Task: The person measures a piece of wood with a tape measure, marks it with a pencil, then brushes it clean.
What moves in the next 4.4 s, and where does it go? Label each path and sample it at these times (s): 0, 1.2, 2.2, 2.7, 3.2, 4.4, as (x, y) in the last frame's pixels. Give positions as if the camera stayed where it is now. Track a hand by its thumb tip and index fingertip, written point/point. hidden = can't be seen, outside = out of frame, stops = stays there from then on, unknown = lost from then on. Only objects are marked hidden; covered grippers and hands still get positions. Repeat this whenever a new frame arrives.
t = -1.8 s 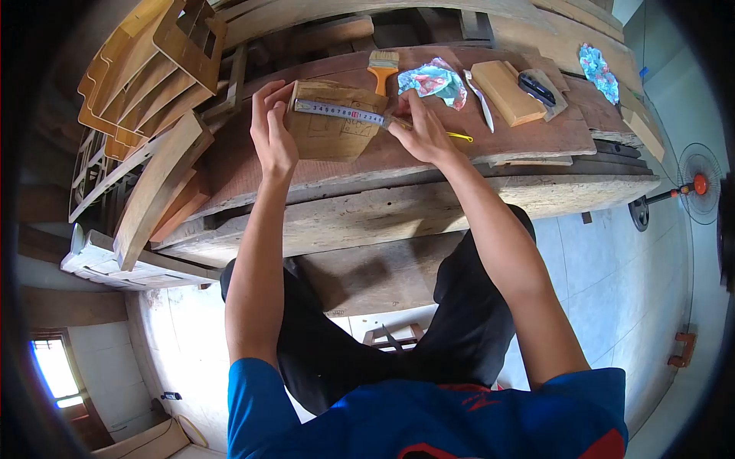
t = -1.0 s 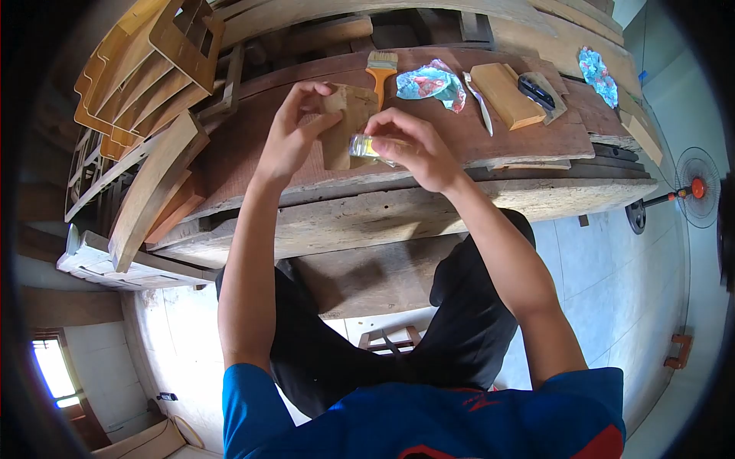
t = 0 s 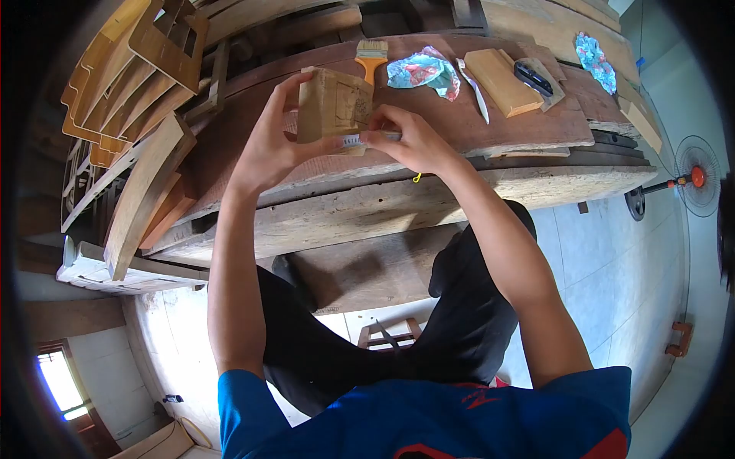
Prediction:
wooden block with pencil markings: (333, 111) (310, 122) (309, 108) (315, 100) (297, 99) (294, 100)
yellow tape measure: (385, 137) (374, 138) (391, 121) (357, 149) (328, 152) (352, 135)
left hand: (342, 142)/(315, 75) (273, 150)/(266, 108) (281, 119)/(261, 91) (313, 120)/(287, 82) (285, 111)/(258, 85) (271, 120)/(244, 81)
right hand: (361, 142)/(371, 131) (355, 146)/(363, 138) (372, 129)/(374, 105) (345, 154)/(354, 123) (319, 155)/(319, 125) (342, 133)/(358, 103)

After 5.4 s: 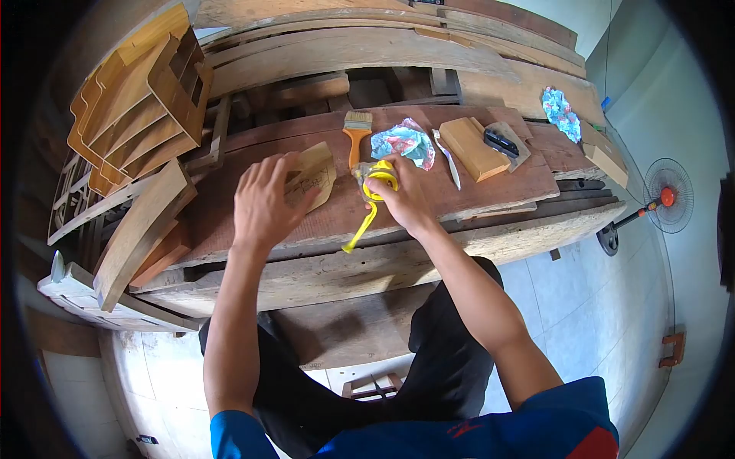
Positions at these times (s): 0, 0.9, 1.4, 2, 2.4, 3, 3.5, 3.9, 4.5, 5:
wooden block with pencil markings: (303, 181) (306, 208) (309, 210) (302, 213) (299, 209) (293, 211) (296, 210) (291, 210) (279, 221) (262, 221)
yellow tape measure: (378, 181) (375, 185) (375, 196) (373, 202) (369, 201) (373, 197) (373, 199) (369, 202) (358, 208) (351, 221)
left hand: (312, 190)/(294, 152) (335, 216)/(328, 187) (341, 215)/(355, 185) (351, 203)/(342, 193) (352, 209)/(345, 195) (348, 203)/(336, 191) (345, 193)/(330, 191) (347, 187)/(329, 187) (271, 182)/(272, 184) (241, 173)/(245, 174)
right hand: (365, 180)/(372, 170) (358, 193)/(366, 180) (362, 209)/(363, 193) (356, 214)/(360, 197) (352, 213)/(358, 197) (354, 211)/(358, 193) (357, 211)/(359, 191) (350, 213)/(356, 191) (340, 220)/(340, 205) (344, 209)/(326, 213)

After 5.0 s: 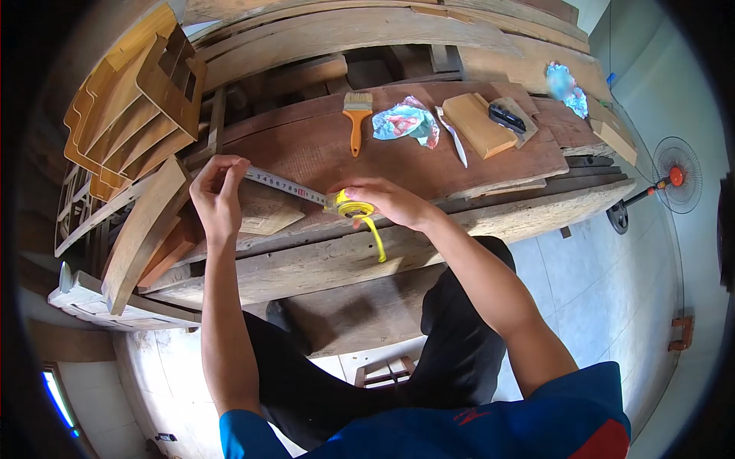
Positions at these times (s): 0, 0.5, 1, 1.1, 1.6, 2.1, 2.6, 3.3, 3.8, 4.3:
wooden block with pencil markings: (262, 210) (251, 203) (234, 207) (235, 207) (227, 207) (244, 194) (267, 199) (325, 184) (321, 192) (312, 197)
yellow tape measure: (355, 204) (333, 208) (311, 205) (311, 204) (291, 205) (335, 186) (382, 185) (377, 175) (374, 191) (361, 200)
left hand: (237, 163)/(242, 164) (208, 164)/(218, 165) (186, 173)/(198, 171) (187, 172)/(199, 169) (175, 170)/(188, 167) (194, 149)/(212, 157) (287, 167)/(271, 150) (339, 176)/(322, 150) (348, 206)/(335, 178) (331, 217)/(316, 191)
right hand: (346, 192)/(329, 197) (325, 199)/(316, 202) (301, 196)/(292, 198) (302, 194)/(291, 197) (290, 188)/(274, 191) (334, 165)/(329, 161) (392, 156)/(378, 163) (376, 163)/(368, 157) (371, 183)/(371, 179) (348, 198)/(351, 198)

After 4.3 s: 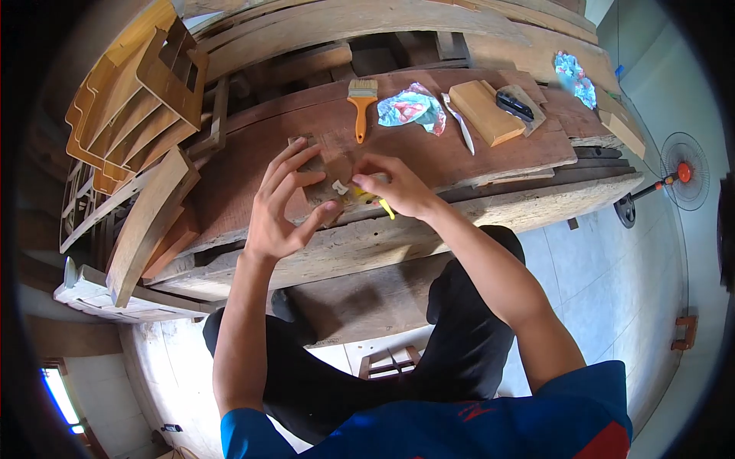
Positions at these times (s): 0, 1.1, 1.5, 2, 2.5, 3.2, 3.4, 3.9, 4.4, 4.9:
wooden block with pencil markings: (315, 184) (315, 178) (315, 176) (314, 174) (315, 173) (304, 170) (301, 170) (282, 169) stops
yellow tape measure: (365, 187) (363, 200) (362, 195) (369, 189) (364, 193) (351, 180) (350, 186) (351, 209) (341, 208) (335, 219)
left hand: (334, 204)/(319, 178) (347, 211)/(329, 189) (337, 213)/(327, 191) (334, 204)/(327, 186) (328, 201)/(321, 190) (301, 146)/(300, 138) (277, 138)/(281, 129) (227, 142)/(234, 141) (231, 143)/(238, 140) (237, 143)/(245, 144)
right hand: (352, 184)/(355, 185) (339, 209)/(350, 195) (339, 201)/(349, 192) (346, 191)/(350, 189) (346, 193)/(347, 192) (332, 175)/(335, 169) (329, 177)/(332, 178) (329, 194)/(334, 207) (331, 192)/(327, 213) (316, 207)/(315, 217)

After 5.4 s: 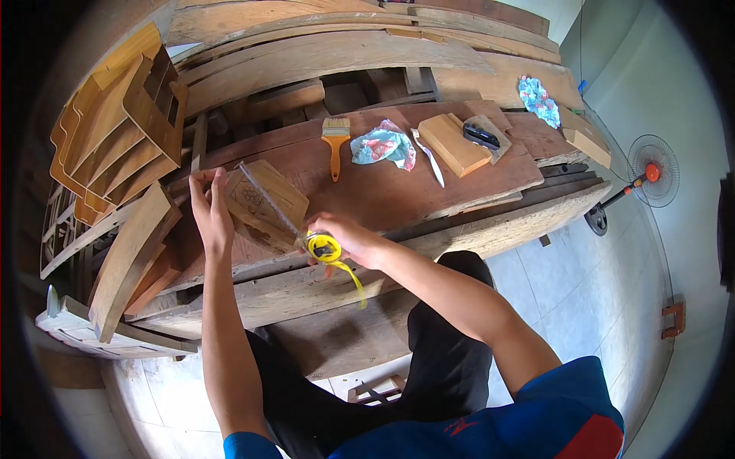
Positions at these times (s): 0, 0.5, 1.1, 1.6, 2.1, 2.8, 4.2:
wooden block with pencil markings: (264, 205) (273, 208) (267, 194) (281, 191) (287, 189) (288, 187) (277, 190)
yellow tape measure: (323, 246) (357, 201) (372, 184) (367, 179) (367, 177) (358, 179) (336, 184)
left hand: (219, 176)/(216, 176) (255, 192)/(244, 186) (247, 178)/(232, 162) (269, 179)/(258, 144) (270, 178)/(265, 155) (272, 193)/(253, 148) (253, 201)/(234, 151)
right hand: (311, 225)/(307, 233) (340, 210)/(343, 191) (358, 195)/(363, 172) (350, 187)/(356, 164) (348, 183)/(358, 163) (339, 186)/(351, 169) (317, 195)/(326, 172)

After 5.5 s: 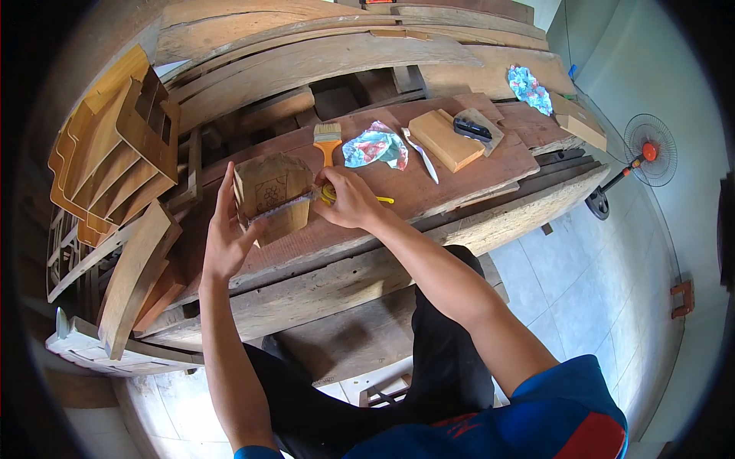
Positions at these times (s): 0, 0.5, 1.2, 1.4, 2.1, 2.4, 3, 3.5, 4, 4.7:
wooden block with pencil markings: (273, 197) (273, 196) (272, 189) (272, 192) (285, 212) (296, 206) stops
yellow tape measure: (328, 193) (335, 194) (336, 194) (337, 189) (357, 183) (367, 177) (367, 180) (360, 179) (336, 221) (388, 183)
left hand: (262, 227)/(232, 163) (256, 212)/(230, 163) (253, 192)/(223, 166) (258, 194)/(232, 172) (282, 212)/(258, 198) (291, 209)/(271, 193) (285, 216)/(270, 194) (286, 204)/(283, 190) (308, 219)/(298, 194) (254, 248)/(247, 239)
right hand: (317, 203)/(323, 184) (323, 201)/(326, 183) (325, 195)/(324, 181) (326, 190)/(323, 180) (343, 185)/(345, 166) (355, 183)/(355, 163) (357, 178)/(357, 169) (350, 191)/(362, 163) (327, 244)/(326, 218) (389, 202)/(381, 179)

